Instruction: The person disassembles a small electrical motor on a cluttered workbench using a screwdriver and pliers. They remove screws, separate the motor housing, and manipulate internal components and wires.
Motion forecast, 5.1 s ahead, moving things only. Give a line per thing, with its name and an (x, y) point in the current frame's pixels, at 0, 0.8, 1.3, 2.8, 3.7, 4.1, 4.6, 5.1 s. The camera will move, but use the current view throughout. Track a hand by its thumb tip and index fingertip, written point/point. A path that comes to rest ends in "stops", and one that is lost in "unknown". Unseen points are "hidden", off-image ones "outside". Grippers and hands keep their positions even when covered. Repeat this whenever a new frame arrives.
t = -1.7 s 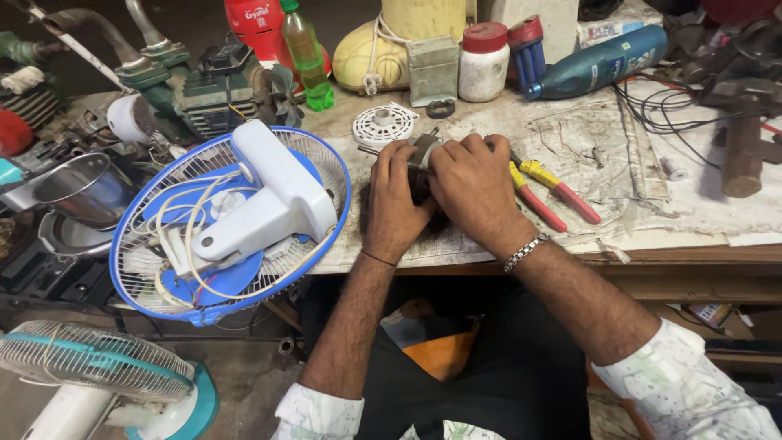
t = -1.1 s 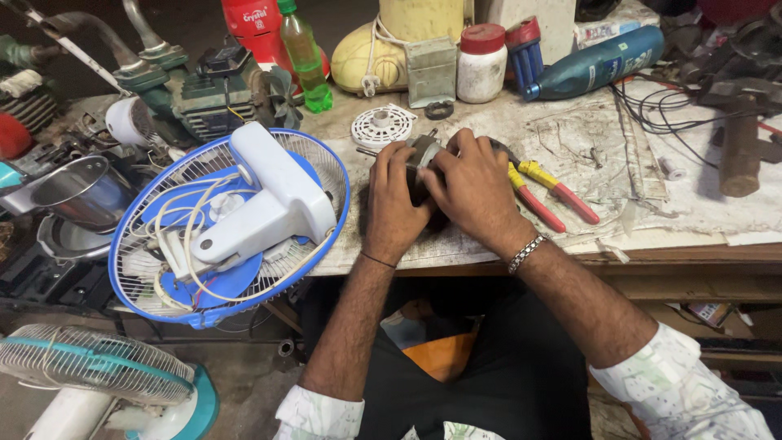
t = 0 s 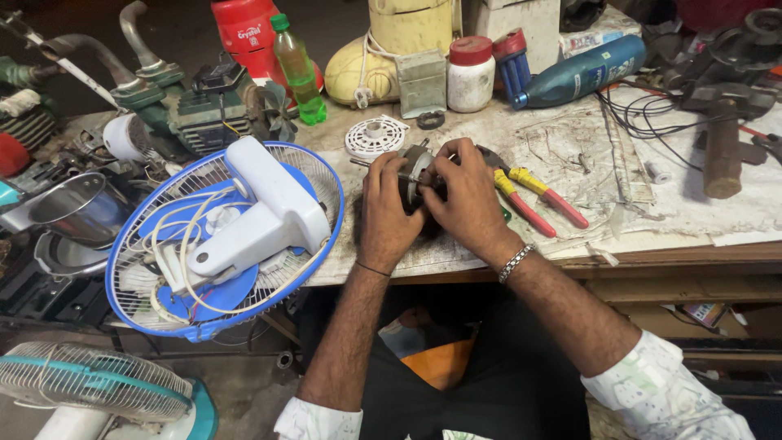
screwdriver with green and yellow handle: (505, 214) (505, 214) (505, 214) (505, 214) (505, 214) (505, 214) (505, 214) (515, 188)
long thin metal screw: (414, 181) (411, 178) (410, 177) (412, 179) (414, 181) (492, 162) (573, 142) (585, 155)
left hand: (423, 202)/(403, 159) (425, 198)/(402, 158) (421, 199)/(403, 159) (425, 201)/(403, 158) (426, 203)/(403, 159) (433, 203)/(402, 159) (426, 200)/(388, 147) (425, 199)/(393, 163)
right hand: (426, 192)/(434, 176) (419, 186)/(432, 174) (417, 190)/(433, 172) (420, 189)/(431, 178) (423, 189)/(435, 176) (457, 160)/(467, 157) (561, 152)/(570, 143) (476, 199)/(490, 186)

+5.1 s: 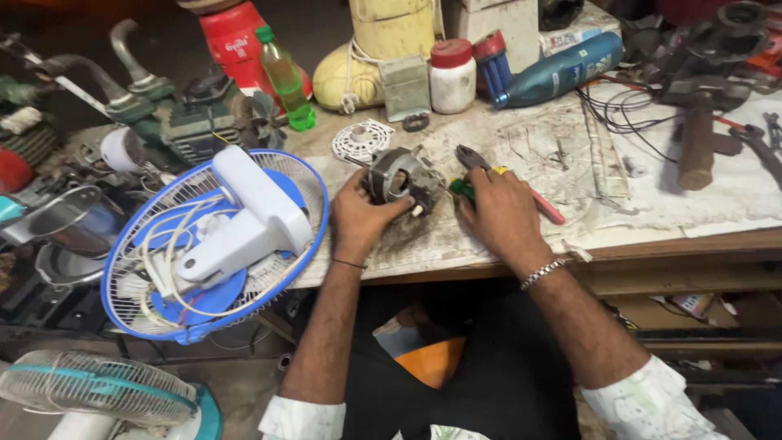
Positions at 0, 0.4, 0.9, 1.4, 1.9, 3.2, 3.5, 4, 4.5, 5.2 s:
small grey metal fan motor: (398, 180) (402, 161) (424, 195) (431, 183) stops
screwdriver with green and yellow handle: (461, 188) (476, 159) (471, 157) (473, 171) (480, 192) (487, 190) (493, 190) (498, 192) (507, 189) (499, 193)
left hand: (411, 200)/(380, 166) (413, 168)/(361, 130) (437, 183)/(414, 153) (454, 174)/(421, 142) (456, 184)/(424, 141) stops
right hand: (461, 198)/(474, 185) (478, 179)/(485, 163) (488, 173)/(490, 154) (488, 178)/(493, 157) (498, 195)/(496, 179) (494, 196)/(493, 179) (494, 198)/(493, 181) (493, 202)/(490, 184) stops

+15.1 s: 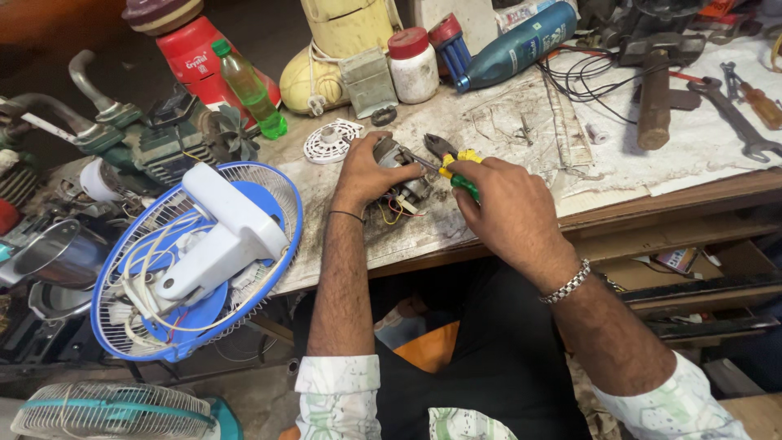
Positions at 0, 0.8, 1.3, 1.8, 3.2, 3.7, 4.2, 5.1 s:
screwdriver with green and yellow handle: (453, 177) (454, 177) (454, 176) (453, 176) (455, 170) (484, 149) (471, 139) (498, 155)
left hand: (421, 175)/(387, 138) (420, 175)/(387, 138) (420, 175)/(386, 138) (420, 174)/(385, 138) (423, 176)/(383, 137) (410, 147)/(408, 129) (424, 175)/(406, 130) (437, 179)/(385, 130)
right hand: (457, 191)/(457, 169) (453, 192)/(459, 168) (456, 188)/(460, 167) (457, 187)/(462, 170) (457, 181)/(462, 166) (488, 162)/(494, 135) (461, 159)/(470, 139) (413, 147)/(424, 147)

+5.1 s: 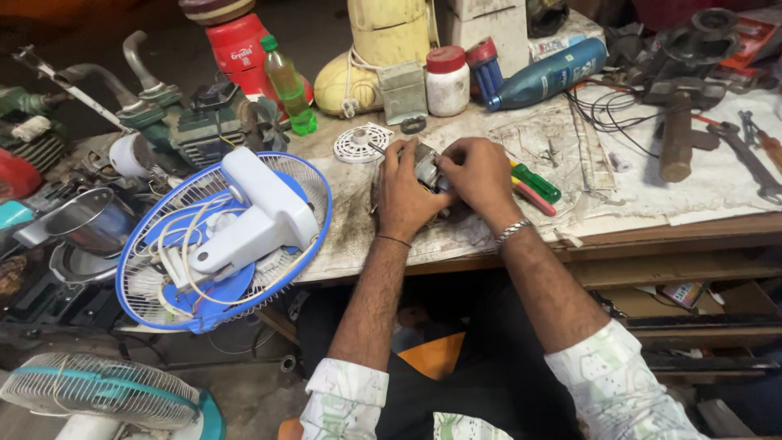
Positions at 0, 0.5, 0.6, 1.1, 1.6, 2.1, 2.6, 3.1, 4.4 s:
left hand: (460, 189)/(415, 137) (458, 191)/(415, 139) (459, 190)/(415, 139) (458, 192)/(414, 139) (456, 194)/(415, 139) (457, 192)/(413, 139) (458, 192)/(415, 140) (457, 190)/(413, 139) (444, 176)/(409, 136)
right hand: (439, 157)/(449, 158) (445, 154)/(457, 156) (445, 151)/(455, 157) (442, 158)/(455, 157) (444, 156)/(454, 161) (443, 158)/(452, 162) (441, 159)/(449, 167) (459, 151)/(455, 157) (449, 202)/(457, 185)

